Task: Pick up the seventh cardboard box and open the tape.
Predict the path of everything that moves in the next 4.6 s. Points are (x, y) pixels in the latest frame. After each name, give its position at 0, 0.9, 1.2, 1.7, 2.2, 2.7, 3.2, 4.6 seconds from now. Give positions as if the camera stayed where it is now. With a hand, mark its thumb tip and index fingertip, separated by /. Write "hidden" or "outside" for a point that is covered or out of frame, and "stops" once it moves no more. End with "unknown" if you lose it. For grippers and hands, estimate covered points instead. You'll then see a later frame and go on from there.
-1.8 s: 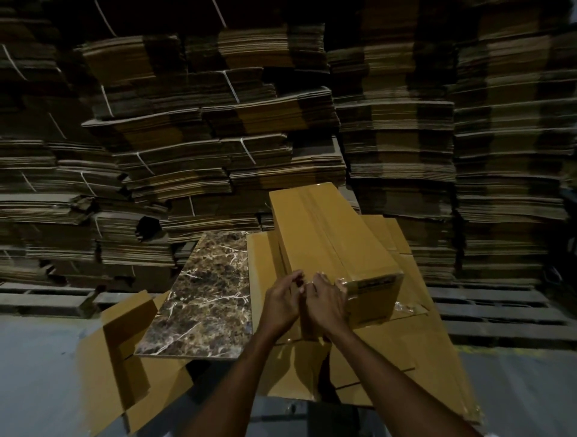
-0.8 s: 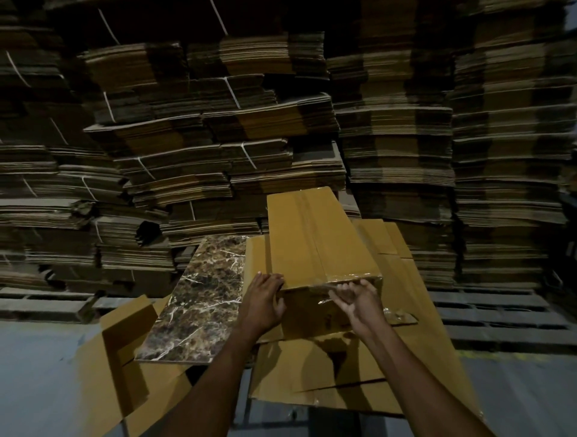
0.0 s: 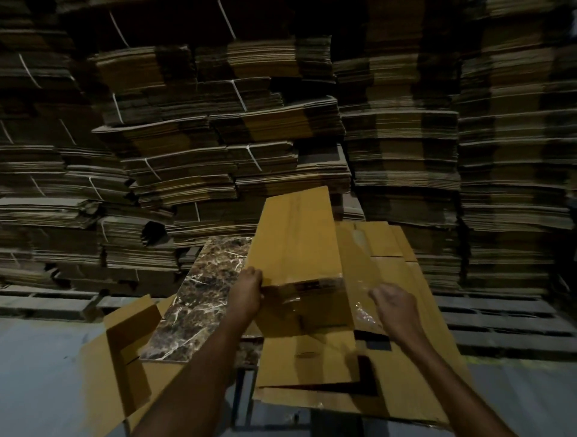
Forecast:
brown cardboard box: (299, 261) (317, 269) (320, 267) (319, 268) (316, 265) (319, 268) (313, 269) (328, 271)
clear packing tape: (361, 288) (380, 298) (410, 308) (378, 279) (354, 296) (341, 295) (309, 288) (359, 267)
left hand: (261, 291)/(262, 284) (296, 300)/(296, 295) (300, 297)/(299, 291) (294, 316)/(295, 312) (312, 312)/(320, 312) (303, 282)/(307, 292) (301, 291)/(297, 307) (293, 294)/(294, 292)
right hand: (371, 288)/(367, 303) (374, 293)/(379, 307) (421, 307)/(415, 315) (372, 275)/(372, 278) (348, 299)/(352, 292) (338, 301)/(340, 285) (311, 289)/(308, 292) (357, 257)/(361, 273)

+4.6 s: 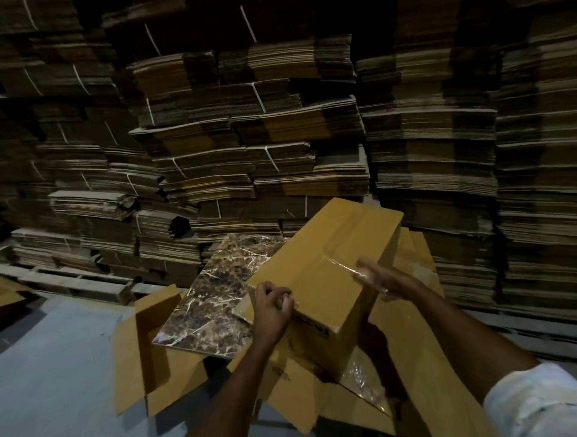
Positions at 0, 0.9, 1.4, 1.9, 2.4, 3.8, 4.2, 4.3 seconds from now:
brown cardboard box: (326, 275) (330, 281) (326, 285) (317, 285) (310, 285) (306, 279) (309, 281) (316, 277)
clear packing tape: (359, 273) (328, 271) (377, 267) (364, 267) (409, 274) (402, 272) (386, 291) (386, 295)
left hand: (288, 295)/(291, 294) (267, 316)/(272, 267) (303, 316)/(295, 259) (328, 314)/(327, 254) (316, 316)/(325, 258) (342, 330)/(353, 267) (342, 333)/(357, 284) (335, 323)/(350, 284)
right hand: (356, 263)/(362, 280) (330, 267)/(328, 277) (396, 242)/(382, 257) (354, 264)/(378, 266) (416, 259)/(405, 265) (392, 281)/(395, 271) (393, 302)/(382, 291) (391, 302)/(386, 296)

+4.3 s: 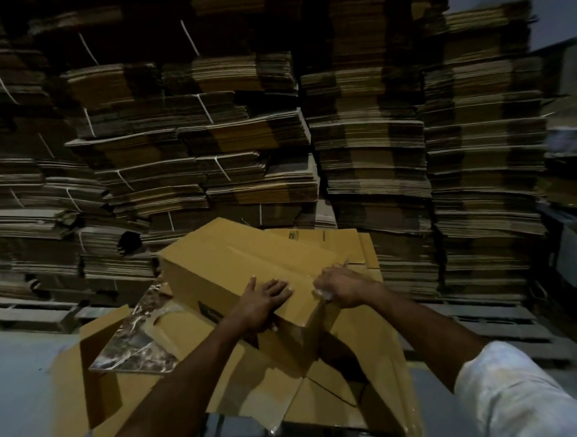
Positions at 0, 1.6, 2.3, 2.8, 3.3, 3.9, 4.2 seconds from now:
brown cardboard box: (257, 281) (264, 271) (262, 269) (261, 272) (261, 273) (250, 278) (252, 275)
clear packing tape: (322, 293) (294, 296) (284, 295) (285, 297) (278, 303) (303, 299) (268, 296)
left hand: (277, 325)/(290, 285) (276, 324)/(279, 329) (259, 325)/(265, 329) (273, 306)/(274, 309) (266, 330)/(268, 316) (238, 321)/(233, 311) (264, 313)/(263, 286)
right hand: (327, 299)/(321, 293) (301, 312)/(295, 297) (287, 312)/(286, 297) (268, 316)/(274, 301) (272, 302)/(272, 318) (306, 288)/(299, 299) (267, 291)/(281, 312)

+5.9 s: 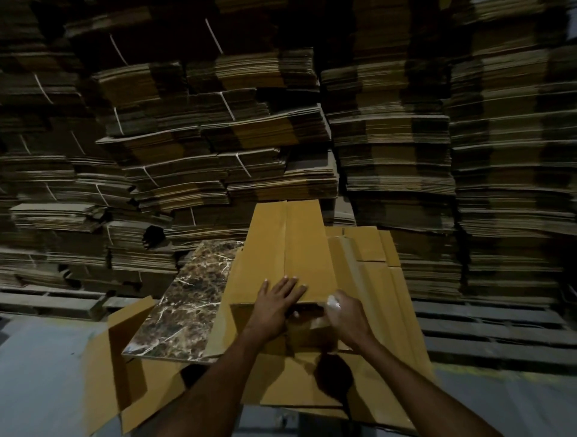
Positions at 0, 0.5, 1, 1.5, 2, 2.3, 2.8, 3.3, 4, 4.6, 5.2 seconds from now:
brown cardboard box: (284, 275) (286, 270) (285, 272) (282, 269) (298, 270) (299, 268) (303, 261) (295, 263) (276, 251) (277, 261) (277, 261)
clear packing tape: (333, 303) (350, 341) (314, 336) (292, 339) (329, 374) (332, 369) (340, 305) (326, 328) (346, 373) (325, 400) (308, 428)
left hand: (296, 310)/(304, 283) (291, 304)/(298, 278) (276, 311)/(293, 284) (279, 320)/(292, 287) (296, 313)/(312, 276) (305, 304)/(309, 266) (321, 319)/(324, 271) (318, 330)/(316, 281) (299, 374)/(303, 319) (331, 364)/(340, 380) (297, 397)/(302, 413)
right hand: (324, 301)/(330, 310) (337, 341)/(338, 345) (295, 330)/(305, 348) (290, 337)/(289, 355) (326, 373)/(328, 391) (328, 367)/(327, 375) (343, 302)/(333, 299) (335, 294)/(324, 304) (349, 342)/(341, 362) (333, 379)/(317, 384) outside

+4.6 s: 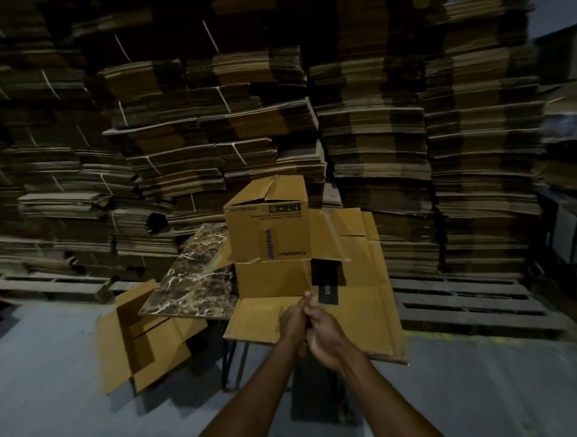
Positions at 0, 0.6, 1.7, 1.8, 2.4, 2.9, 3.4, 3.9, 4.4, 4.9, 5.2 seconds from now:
brown cardboard box: (269, 223) (269, 223) (269, 223) (269, 223) (263, 219) (266, 215) (267, 226) (276, 238) (278, 241) (267, 240) (264, 242)
clear packing tape: (307, 320) (294, 340) (308, 401) (318, 420) hidden hidden hidden hidden hidden hidden hidden
left hand: (311, 294)/(319, 308) (286, 321)/(290, 334) (255, 324)/(249, 342) (254, 314)/(247, 328) (247, 214)/(231, 208) (253, 202)/(235, 201) (259, 219)/(236, 215) (279, 247)/(257, 246) (278, 238)/(258, 239) (222, 219)/(227, 222) (206, 244)/(202, 235)
right hand: (312, 301)/(300, 306) (300, 354)/(286, 353) (270, 373)/(281, 372) (281, 350)/(282, 350) (283, 222)/(302, 210) (287, 197)/(306, 200) (279, 223)/(309, 212) (281, 256)/(310, 249) (280, 260)/(307, 254) (265, 258)/(296, 241) (279, 233)/(289, 232)

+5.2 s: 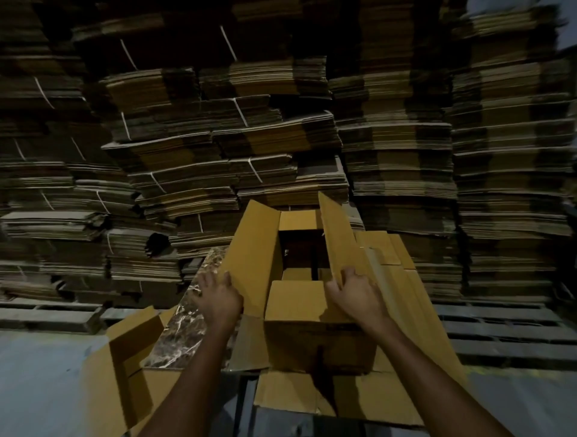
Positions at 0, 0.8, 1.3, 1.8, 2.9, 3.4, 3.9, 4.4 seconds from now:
brown cardboard box: (308, 287) (319, 288) (322, 283) (332, 285) (341, 273) (336, 279) (344, 278) (349, 279)
left hand: (233, 288)/(227, 275) (280, 288)/(263, 307) (293, 282)/(278, 270) (342, 299)/(325, 279) (288, 325)/(251, 292) (294, 319)/(281, 299) (291, 318)/(274, 310) (291, 320)/(280, 315)
right hand: (332, 278)/(341, 275) (365, 313)/(364, 289) (384, 295)/(352, 277) (379, 317)/(367, 288) (313, 318)/(318, 295) (316, 315)/(328, 303) (370, 261)/(396, 248) (425, 271)/(450, 267)

